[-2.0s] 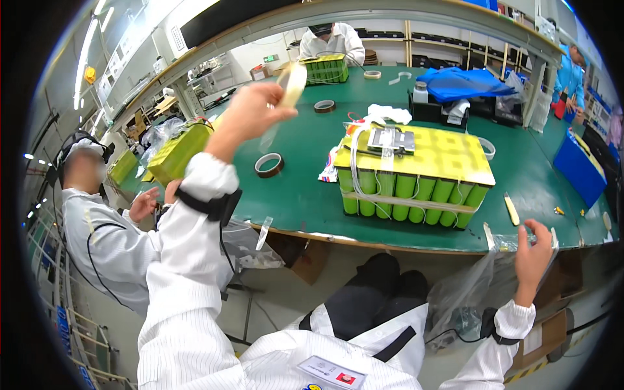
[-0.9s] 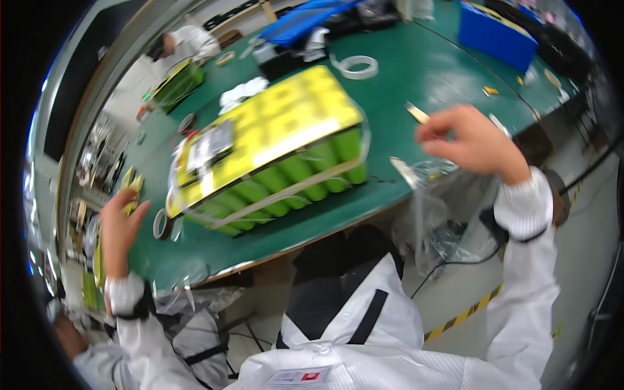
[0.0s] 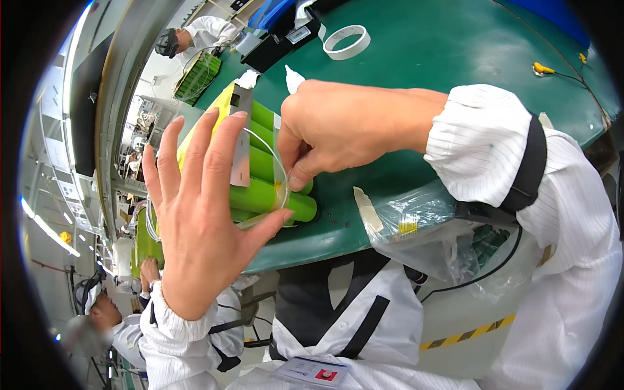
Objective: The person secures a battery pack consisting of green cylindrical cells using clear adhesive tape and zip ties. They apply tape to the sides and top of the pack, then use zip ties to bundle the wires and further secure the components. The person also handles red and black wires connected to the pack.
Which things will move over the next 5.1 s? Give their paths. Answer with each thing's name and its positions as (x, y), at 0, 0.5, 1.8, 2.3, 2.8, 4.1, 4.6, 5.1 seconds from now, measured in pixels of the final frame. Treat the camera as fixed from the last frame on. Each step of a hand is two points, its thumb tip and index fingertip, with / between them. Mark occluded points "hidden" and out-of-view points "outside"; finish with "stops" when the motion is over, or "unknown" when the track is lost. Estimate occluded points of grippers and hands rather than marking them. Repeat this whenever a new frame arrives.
left hand: (250, 208)/(232, 120) (273, 200)/(231, 113) (277, 218)/(167, 143) (293, 215)/(163, 135) (287, 216)/(182, 135) (286, 199)/(242, 126) (282, 206)/(239, 130) (166, 269)/(121, 254)
right hand: (306, 178)/(297, 170) (289, 139)/(286, 124) (293, 202)/(302, 159) (298, 215)/(322, 167) (290, 160)/(294, 153) (288, 184)/(288, 158) (282, 181)/(298, 150) (301, 161)/(309, 163)

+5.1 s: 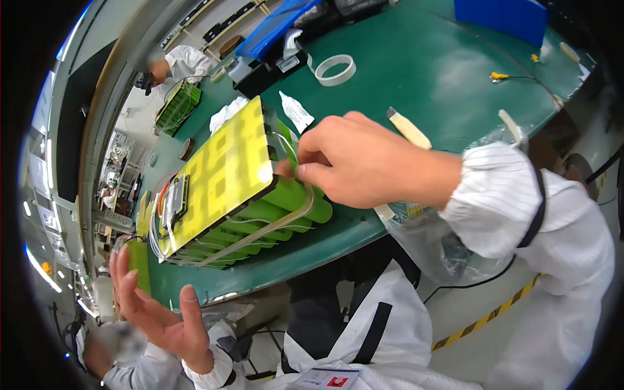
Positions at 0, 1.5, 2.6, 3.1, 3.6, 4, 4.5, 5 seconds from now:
green cell battery pack with yellow top: (239, 185) (239, 185) (239, 185) (239, 185) (236, 195) (244, 192) (255, 172) (284, 148)
left hand: (179, 285)/(127, 268) (224, 253)/(208, 239) (221, 256)/(208, 241) (220, 248)/(194, 229) (216, 253)/(208, 237) (235, 255)/(200, 248) (222, 205)/(201, 190) (229, 146)/(228, 131)
right hand: (314, 166)/(318, 171) (321, 208)/(354, 160) (237, 250)/(251, 267) (216, 245)/(222, 259) (291, 113)/(336, 120) (266, 100)/(286, 100) (296, 98)/(312, 104) (321, 135)/(351, 140)

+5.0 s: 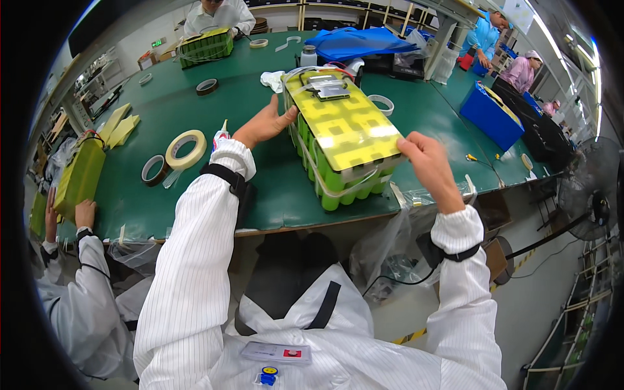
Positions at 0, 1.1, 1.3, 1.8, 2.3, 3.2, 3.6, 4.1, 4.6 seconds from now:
green cell battery pack with yellow top: (341, 135) (289, 134) (287, 136) (292, 142) (305, 142) stops
red and black wire pair: (232, 114) (232, 114) (232, 114) (232, 114) (232, 114) (407, 162) (401, 91) (412, 164) (375, 201)
left hand: (291, 107)/(274, 95) (250, 183)/(201, 126) (249, 182)/(194, 122) (244, 180)/(204, 114) (209, 202)/(179, 156) (272, 246)/(274, 234) (343, 199)/(351, 181) (349, 175)/(358, 146) (368, 180)/(386, 160)
right hand: (399, 141)/(403, 152) (392, 82)/(377, 97) (355, 79)/(333, 96) (363, 84)/(340, 103) (415, 129)/(414, 121) (419, 188)/(428, 173) (427, 96)/(430, 88) (430, 186)/(423, 142) (393, 242)/(387, 191)

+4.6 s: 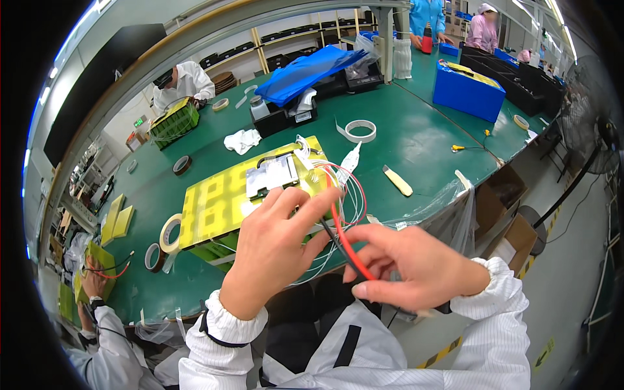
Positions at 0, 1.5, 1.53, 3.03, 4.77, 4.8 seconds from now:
red and black wire pair: (346, 246) (395, 198) (395, 198) (213, 167) (254, 192) (254, 192)
left hand: (325, 232)/(333, 207) (309, 191)/(310, 162) (313, 195)/(316, 164) (117, 59)/(145, 65) (262, 140)/(265, 114) (268, 149)/(271, 126)
right hand: (361, 294)/(345, 239) (321, 171)/(332, 173) (323, 170)/(333, 171) (332, 161)/(330, 162) (326, 163)/(324, 146) (325, 164)/(323, 147)

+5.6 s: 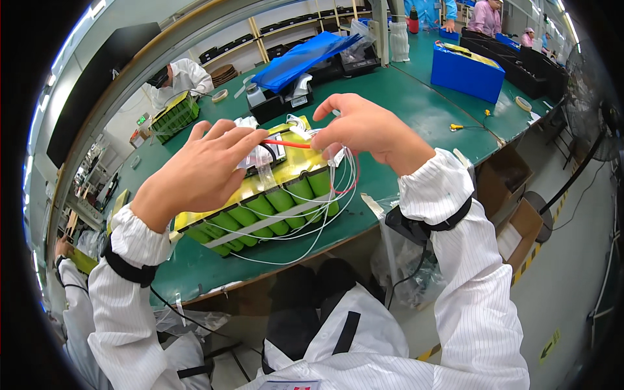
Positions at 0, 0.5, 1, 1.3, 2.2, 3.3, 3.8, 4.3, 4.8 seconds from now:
red and black wire pair: (270, 143) (254, 153) stops
bundle of thin white wires: (341, 171) (343, 171) (344, 159) (334, 157) (303, 160) (312, 176) (320, 175) (315, 180) (320, 177)
left hand: (241, 172)/(266, 136) (317, 192)/(326, 178) (323, 197)/(328, 178) (299, 159)/(300, 155) (278, 128)/(270, 142) (264, 156)/(262, 148) (347, 199)/(326, 195) (322, 214)/(308, 197) (275, 276)/(267, 265)
right hand: (319, 147)/(319, 123) (333, 147)/(326, 129) (334, 146)/(329, 131) (328, 154)/(319, 143) (304, 173)/(296, 145) (276, 148)/(300, 150) (289, 146)/(305, 146) (287, 141)/(292, 136) (335, 150)/(338, 130)

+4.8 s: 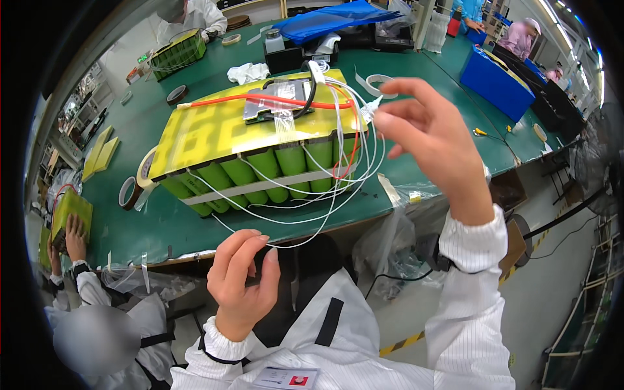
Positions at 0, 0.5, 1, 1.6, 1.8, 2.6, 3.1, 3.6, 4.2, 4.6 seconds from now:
left hand: (266, 250)/(261, 237) (323, 215)/(316, 184) (242, 211)/(243, 200) (192, 245)/(188, 235) (189, 244)/(187, 239) (213, 237)/(212, 229) (206, 201)/(205, 189) (211, 184)/(218, 176) (203, 199)/(198, 183) (209, 207)/(197, 185)
right hand: (379, 116)/(382, 96) (373, 168)/(372, 156) (354, 154)/(346, 146) (350, 166)/(348, 157) (350, 166)/(349, 160) (358, 160)/(354, 159) (401, 143)/(398, 150) (427, 155)/(428, 152) (427, 166)/(433, 162) (437, 175)/(444, 167)

